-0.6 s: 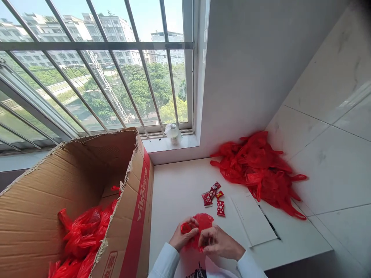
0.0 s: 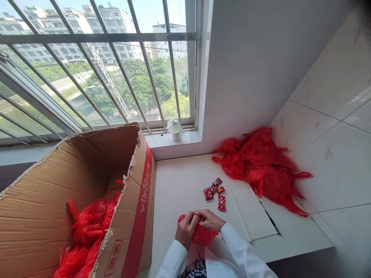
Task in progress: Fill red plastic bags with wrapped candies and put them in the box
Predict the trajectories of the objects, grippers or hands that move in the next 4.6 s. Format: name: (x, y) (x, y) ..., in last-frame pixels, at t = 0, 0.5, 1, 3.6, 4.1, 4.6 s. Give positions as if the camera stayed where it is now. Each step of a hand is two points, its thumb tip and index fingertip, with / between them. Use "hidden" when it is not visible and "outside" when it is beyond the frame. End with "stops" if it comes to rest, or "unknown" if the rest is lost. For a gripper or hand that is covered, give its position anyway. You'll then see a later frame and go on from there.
red plastic bag of candies: (200, 231) (199, 231) (199, 234) (119, 190) stops
red plastic bag of candies: hidden hidden hidden hidden (279, 187) (261, 179)
left hand: (195, 220)/(198, 224) (195, 223)/(199, 227) (190, 247)/(189, 254) unknown
right hand: (200, 225)/(193, 225) (197, 212)/(196, 215) (213, 211)/(214, 214) (97, 171)/(94, 168) unknown

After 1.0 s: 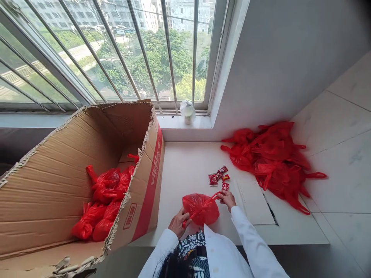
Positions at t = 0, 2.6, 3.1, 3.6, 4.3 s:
red plastic bag of candies: (201, 209) (131, 160) stops
red plastic bag of candies: hidden hidden (286, 180) (268, 171) (203, 196)
right hand: (216, 192)/(216, 195) (114, 136)/(111, 133) unknown

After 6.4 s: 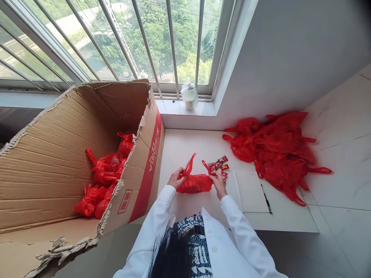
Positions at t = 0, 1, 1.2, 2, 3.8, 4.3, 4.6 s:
red plastic bag of candies: (195, 183) (191, 186) (191, 187) (195, 188) (199, 188) stops
left hand: (185, 177)/(187, 176) (182, 201)/(185, 203) (176, 204)/(179, 204) (175, 194)/(178, 178) (181, 193)/(184, 176) (181, 191)/(185, 175) (183, 194)/(189, 176)
right hand: (210, 175)/(209, 175) (196, 183)/(192, 184) (203, 189)/(200, 180) (201, 188)/(198, 189) (198, 188)/(194, 181) (203, 187)/(202, 185) (214, 179)/(216, 181)

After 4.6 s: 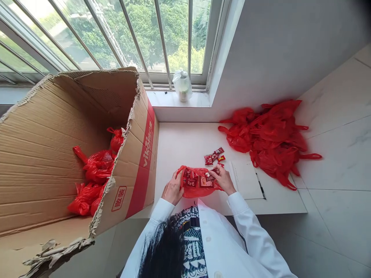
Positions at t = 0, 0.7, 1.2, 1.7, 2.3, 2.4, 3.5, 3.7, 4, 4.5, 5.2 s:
red plastic bag of candies: (197, 182) (199, 182) (199, 182) (197, 182) (194, 183) (196, 183) (187, 180) (180, 180) (185, 183) (188, 180) (183, 187)
dark red wrapped candy: (209, 176) (215, 161) (195, 142) stops
small red and yellow wrapped candy: (221, 158) (222, 160) (222, 161) (208, 179) hidden hidden hidden hidden hidden hidden hidden
left hand: (179, 188)/(184, 170) (180, 188)/(183, 169) (180, 187)/(182, 169) (182, 186)/(184, 167) (178, 193)/(181, 176) (175, 195)/(178, 183) (191, 189)/(189, 168) (191, 180)/(193, 181) (191, 172)/(192, 176) (187, 184)/(188, 183) (180, 187)/(178, 191)
right hand: (210, 171)/(212, 173) (216, 159)/(216, 158) (222, 162)/(223, 160) (207, 183)/(208, 180) (217, 187)/(210, 182) (220, 185)/(214, 176) (195, 179)/(194, 183) (187, 185)/(184, 184) (193, 173)/(189, 172) (194, 174)/(189, 173) (193, 179)/(189, 180)

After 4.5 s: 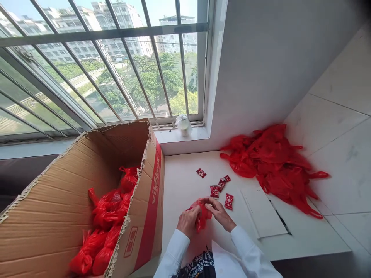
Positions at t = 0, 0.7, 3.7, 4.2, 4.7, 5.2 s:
red plastic bag of candies: (201, 214) (197, 223) (132, 174) stops
red plastic bag of candies: hidden hidden hidden (284, 181) (277, 183) (222, 204)
left hand: (200, 219)/(201, 218) (193, 223)/(191, 228) unknown
right hand: (205, 206)/(200, 205) (206, 213)/(201, 214) unknown

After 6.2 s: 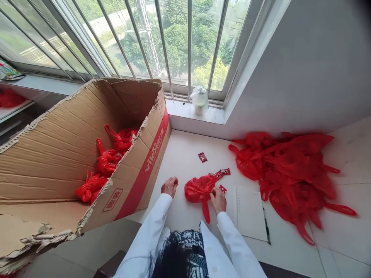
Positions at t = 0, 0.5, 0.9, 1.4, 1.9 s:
red plastic bag of candies: (199, 189) (197, 187) (192, 182) stops
left hand: (179, 183)/(181, 185) (189, 189)/(192, 189) (182, 180)/(185, 182) (186, 187)/(191, 185) (188, 185)/(187, 184)
right hand: (210, 193)/(209, 194) (201, 191)/(202, 194) (206, 190)/(206, 192) (195, 188)/(192, 185) (196, 184)/(196, 185)

